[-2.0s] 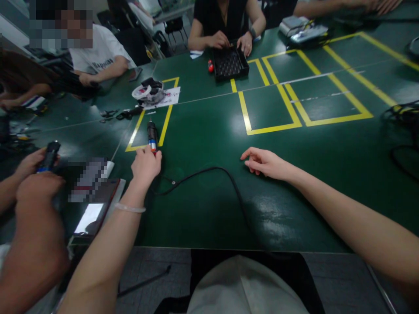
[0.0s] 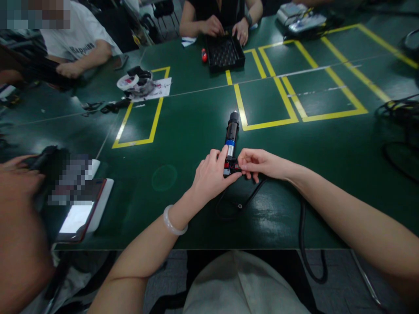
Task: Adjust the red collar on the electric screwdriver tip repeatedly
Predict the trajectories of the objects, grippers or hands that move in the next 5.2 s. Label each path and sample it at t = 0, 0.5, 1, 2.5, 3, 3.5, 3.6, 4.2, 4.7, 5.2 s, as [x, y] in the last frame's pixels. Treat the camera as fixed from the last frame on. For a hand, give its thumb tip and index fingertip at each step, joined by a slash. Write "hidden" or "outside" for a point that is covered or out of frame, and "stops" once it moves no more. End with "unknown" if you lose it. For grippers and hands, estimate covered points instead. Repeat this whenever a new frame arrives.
black corded electric screwdriver: [231, 141] [231, 141] [232, 141] [134, 134] [127, 134] [140, 136] [149, 136] [226, 140] [235, 142] [235, 143]
left hand: [240, 173]/[227, 147] [240, 173]/[227, 147] [240, 171]/[228, 148] [146, 149]/[131, 140] [143, 149]/[123, 140] [149, 149]/[138, 145] [158, 151]/[148, 145] [228, 166]/[222, 147] [238, 169]/[232, 150] [243, 174]/[232, 148]
right hand: [238, 169]/[242, 167] [238, 172]/[242, 168] [239, 172]/[241, 167] [243, 158]/[242, 159] [244, 158]/[242, 160] [243, 159]/[242, 160] [243, 159]/[242, 160] [238, 166]/[231, 160] [238, 169]/[239, 166] [240, 165]/[246, 167]

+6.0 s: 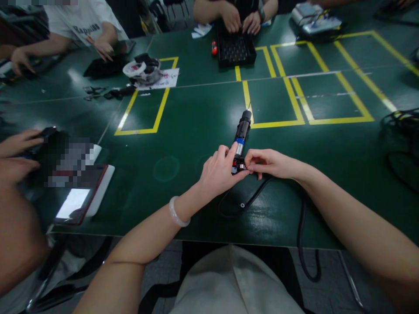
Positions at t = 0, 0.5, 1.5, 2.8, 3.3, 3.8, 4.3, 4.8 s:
black corded electric screwdriver: [241, 139] [242, 139] [168, 121] [151, 121] [205, 133] [234, 137] stops
left hand: [248, 171]/[237, 144] [248, 168]/[238, 143] [175, 140]/[165, 126] [160, 138]/[149, 133] [216, 155]/[205, 142] [242, 169]/[233, 143] stops
right hand: [247, 170]/[250, 170] [245, 165]/[251, 170] [249, 153]/[252, 159] [248, 155]/[250, 160] [246, 155]/[245, 157] [241, 161]/[243, 162] [241, 159]/[244, 159] [240, 166]/[241, 161]

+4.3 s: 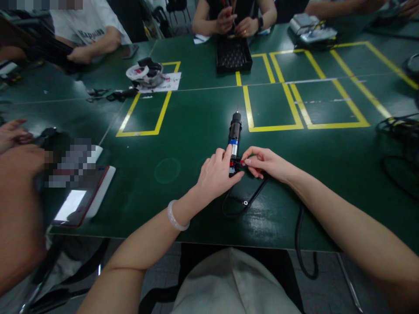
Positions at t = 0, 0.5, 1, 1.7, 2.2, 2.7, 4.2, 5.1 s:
black corded electric screwdriver: [234, 140] [234, 141] [235, 140] [234, 140] [189, 135] [143, 124] [210, 139] [239, 142]
left hand: [241, 172]/[232, 146] [241, 172]/[232, 146] [244, 171]/[232, 145] [236, 168]/[230, 143] [195, 159]/[185, 139] [154, 140]/[140, 133] [215, 161]/[208, 145] [244, 173]/[236, 146]
right hand: [242, 162]/[245, 162] [241, 168]/[242, 163] [241, 170]/[245, 166] [244, 159]/[247, 159] [249, 152]/[250, 155] [248, 153]/[249, 155] [246, 160]/[242, 159] [244, 160]/[250, 162]

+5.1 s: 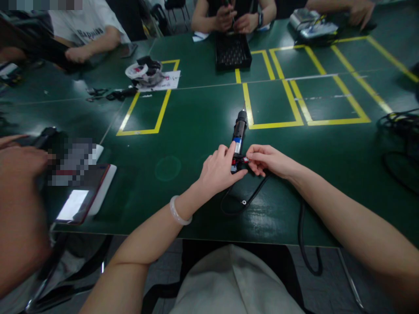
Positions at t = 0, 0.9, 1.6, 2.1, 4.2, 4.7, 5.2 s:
black corded electric screwdriver: [238, 139] [241, 139] [243, 138] [224, 138] [121, 131] stops
left hand: [244, 170]/[235, 143] [245, 170]/[236, 143] [240, 167]/[235, 141] [218, 162]/[214, 138] unknown
right hand: [244, 157]/[250, 159] [245, 170]/[246, 163] [247, 165]/[246, 159] [246, 163]/[247, 160] [246, 156]/[247, 158] stops

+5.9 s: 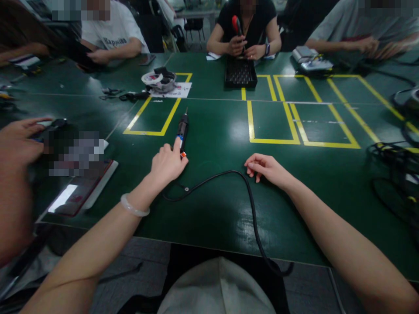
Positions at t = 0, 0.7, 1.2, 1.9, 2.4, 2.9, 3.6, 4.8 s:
black corded electric screwdriver: [181, 135] [241, 143] [242, 140] [240, 140] [240, 141] [241, 142] [239, 145] [150, 121]
left hand: [181, 154]/[173, 136] [242, 173]/[239, 150] [239, 177]/[234, 153] [238, 177]/[234, 153] [239, 177]/[234, 153] [240, 177]/[236, 153] [239, 173]/[236, 151] [153, 135]/[141, 127]
right hand: [245, 166]/[246, 167] [242, 171]/[241, 169] [243, 164]/[248, 168] [243, 172]/[242, 171] [242, 175]/[243, 170] [242, 175]/[242, 173] [245, 174]/[243, 166] [247, 164]/[247, 164]

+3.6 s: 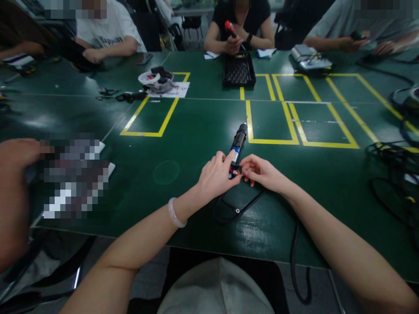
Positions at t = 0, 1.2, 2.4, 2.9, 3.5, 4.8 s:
black corded electric screwdriver: [237, 148] [143, 123] [213, 144] [238, 147] stops
left hand: [238, 175]/[234, 152] [150, 136]/[138, 127] [215, 165]/[210, 150] [239, 174]/[234, 153] [237, 176]/[235, 154] [241, 178]/[235, 152]
right hand: [243, 176]/[241, 167] [245, 166]/[245, 166] [246, 163]/[253, 173] [239, 171]/[240, 169] [241, 169]/[242, 167] [239, 174]/[242, 172]

